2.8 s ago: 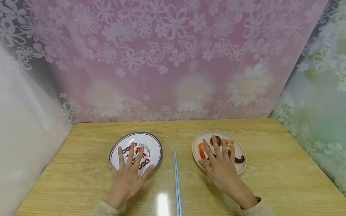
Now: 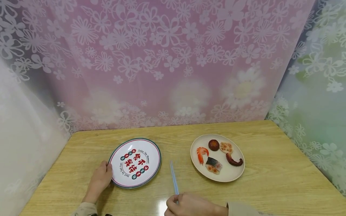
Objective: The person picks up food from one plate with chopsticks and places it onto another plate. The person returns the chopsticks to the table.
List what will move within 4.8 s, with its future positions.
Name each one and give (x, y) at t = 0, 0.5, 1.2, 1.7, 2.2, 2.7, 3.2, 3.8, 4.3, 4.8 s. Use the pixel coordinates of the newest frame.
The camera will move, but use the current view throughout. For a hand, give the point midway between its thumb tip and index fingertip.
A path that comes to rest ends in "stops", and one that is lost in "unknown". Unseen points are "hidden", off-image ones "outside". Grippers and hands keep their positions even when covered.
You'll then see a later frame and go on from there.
pair of light blue chopsticks: (177, 191) (182, 191) (211, 181) (225, 178) (240, 161) (268, 154) (267, 153) (264, 148) (261, 147) (260, 147)
right hand: (176, 211) (180, 193) (208, 174) (224, 171) (240, 154) (264, 147) (264, 146) (260, 143) (255, 142) (257, 141)

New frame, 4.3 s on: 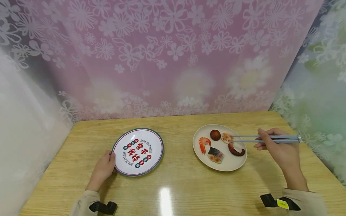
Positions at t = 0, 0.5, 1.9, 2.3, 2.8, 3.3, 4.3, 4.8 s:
pair of light blue chopsticks: (265, 139) (264, 139) (264, 140) (266, 140) (269, 139) (268, 138) (262, 138) (256, 139)
lotus root slice: (228, 138) (228, 138) (227, 137) (227, 137) (226, 135) (224, 134) (220, 132) (215, 134)
right hand: (260, 134) (261, 133) (262, 132) (268, 130) (270, 128) (269, 128) (264, 128) (257, 129)

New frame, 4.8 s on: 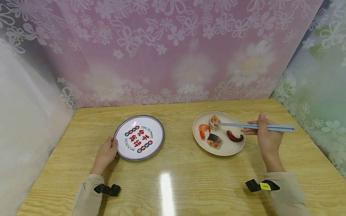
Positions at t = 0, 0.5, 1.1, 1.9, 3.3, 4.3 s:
pair of light blue chopsticks: (255, 127) (253, 127) (250, 127) (242, 126) (234, 126) (226, 126)
lotus root slice: (215, 122) (213, 122) (209, 120) (202, 120) (195, 121) (188, 121)
right hand: (257, 117) (254, 118) (252, 117) (244, 117) (236, 117) (229, 118)

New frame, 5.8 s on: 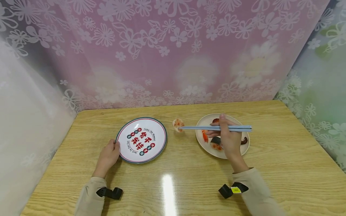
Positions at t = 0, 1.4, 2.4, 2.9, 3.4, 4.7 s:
pair of light blue chopsticks: (215, 128) (192, 133) (181, 137) (179, 137) (179, 136) (185, 136)
lotus root slice: (178, 125) (158, 133) (153, 131) (151, 128) (150, 130) (148, 130)
right hand: (219, 119) (195, 124) (184, 131) (180, 133) (180, 132) (187, 131)

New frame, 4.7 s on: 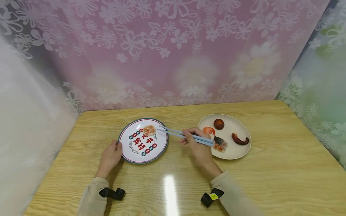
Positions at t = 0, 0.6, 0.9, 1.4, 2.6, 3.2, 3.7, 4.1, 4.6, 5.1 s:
pair of light blue chopsticks: (186, 136) (233, 127) (243, 131) (264, 130) (253, 135) (255, 135) (251, 136) (252, 136) stops
right hand: (187, 131) (231, 121) (244, 123) (265, 122) (259, 129) (262, 130) (256, 130) (258, 130) (258, 130) (261, 130)

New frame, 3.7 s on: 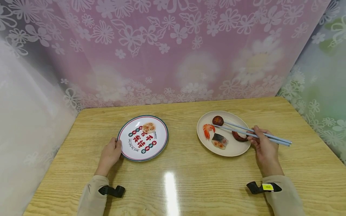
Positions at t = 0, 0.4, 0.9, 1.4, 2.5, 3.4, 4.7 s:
pair of light blue chopsticks: (252, 133) (253, 133) (253, 133) (255, 134) (256, 133) (254, 132) (248, 127)
round brown mushroom: (218, 121) (218, 121) (218, 121) (216, 122) (217, 120) (215, 119) (209, 115)
right hand: (257, 127) (259, 127) (260, 127) (263, 127) (264, 128) (263, 127) (256, 122)

